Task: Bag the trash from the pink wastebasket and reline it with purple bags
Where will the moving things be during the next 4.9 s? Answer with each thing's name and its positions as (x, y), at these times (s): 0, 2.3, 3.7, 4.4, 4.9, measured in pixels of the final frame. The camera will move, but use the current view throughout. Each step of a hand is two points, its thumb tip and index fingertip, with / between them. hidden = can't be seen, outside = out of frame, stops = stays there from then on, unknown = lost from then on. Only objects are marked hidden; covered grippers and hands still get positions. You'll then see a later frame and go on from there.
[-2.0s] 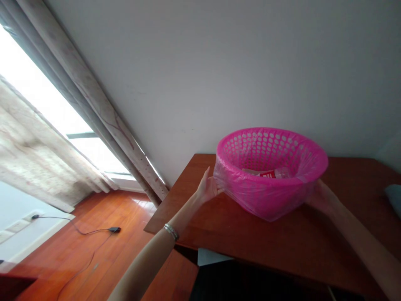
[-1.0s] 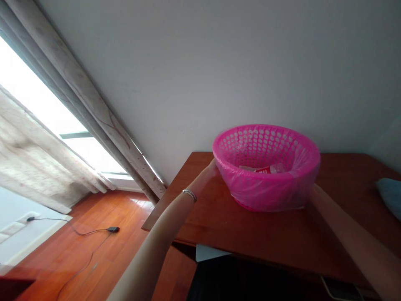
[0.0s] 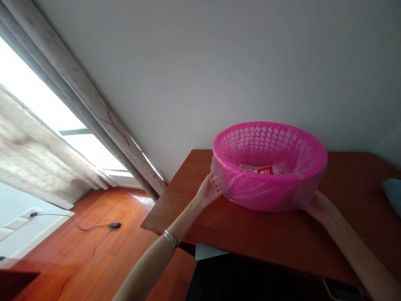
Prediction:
translucent purple trash bag: (267, 176) (262, 176) (261, 180) (259, 185) (267, 191)
left hand: (215, 172)/(219, 177) (209, 168)/(215, 173) (208, 197)/(207, 197) (216, 208)/(222, 204) (238, 209)/(244, 236)

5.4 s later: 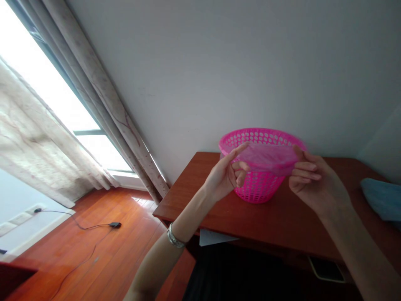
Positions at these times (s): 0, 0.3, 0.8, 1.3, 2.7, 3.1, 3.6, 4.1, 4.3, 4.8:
translucent purple trash bag: (264, 162) (260, 163) (259, 155) (264, 151) (259, 149) (259, 148) (261, 141) (263, 135) (263, 134) (261, 137)
left hand: (236, 151)/(248, 144) (241, 157)/(235, 145) (245, 134)/(244, 138) (221, 134)/(227, 136) (213, 136)/(215, 137) (229, 132)/(228, 128) (207, 117)/(209, 120) (185, 86)/(191, 93) (197, 86)/(201, 91) unknown
right hand: (303, 155)/(295, 147) (292, 161)/(287, 149) (272, 135)/(274, 141) (300, 132)/(303, 139) (293, 138)/(289, 127) (292, 137)/(288, 124) (316, 124)/(313, 125) (382, 64)/(387, 64) (351, 81)/(342, 94) (330, 98)/(324, 97)

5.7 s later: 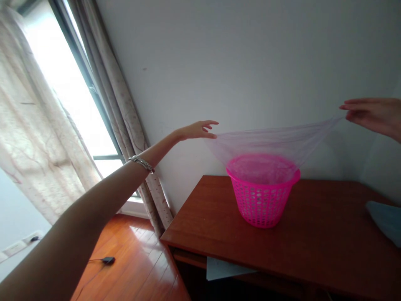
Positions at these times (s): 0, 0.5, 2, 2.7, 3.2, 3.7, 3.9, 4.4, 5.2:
translucent purple trash bag: (264, 159) (265, 158) (265, 166) (264, 158) (281, 102) (328, 224) (296, 252) (268, 213) (269, 208)
left hand: (213, 138)/(217, 125) (212, 129)/(211, 133) (230, 135)/(232, 139) (233, 114)/(230, 120) (226, 43)/(228, 53) (217, 104)/(228, 108) (230, 130)/(229, 145) (230, 139)/(227, 150) (231, 139)/(231, 149)
right hand: (349, 111)/(348, 107) (327, 133)/(320, 132) (309, 137)/(302, 132) unknown

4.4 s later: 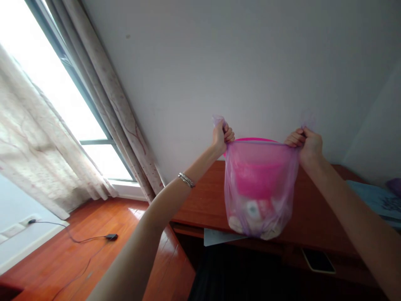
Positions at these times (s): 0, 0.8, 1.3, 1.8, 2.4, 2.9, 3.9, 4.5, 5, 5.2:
left hand: (227, 121)/(223, 131) (227, 121)/(227, 131) (236, 138)/(241, 128) (231, 126)/(233, 121) (238, 138)/(242, 132) (248, 133)/(250, 137) (248, 137)/(250, 141) (251, 141)/(243, 140) (254, 139)/(248, 140) (259, 142)/(251, 142)
right hand: (300, 127)/(303, 133) (296, 132)/(297, 135) (289, 136)/(286, 131) (286, 130)/(284, 129) (281, 137)/(281, 133) (272, 138)/(275, 140) unknown

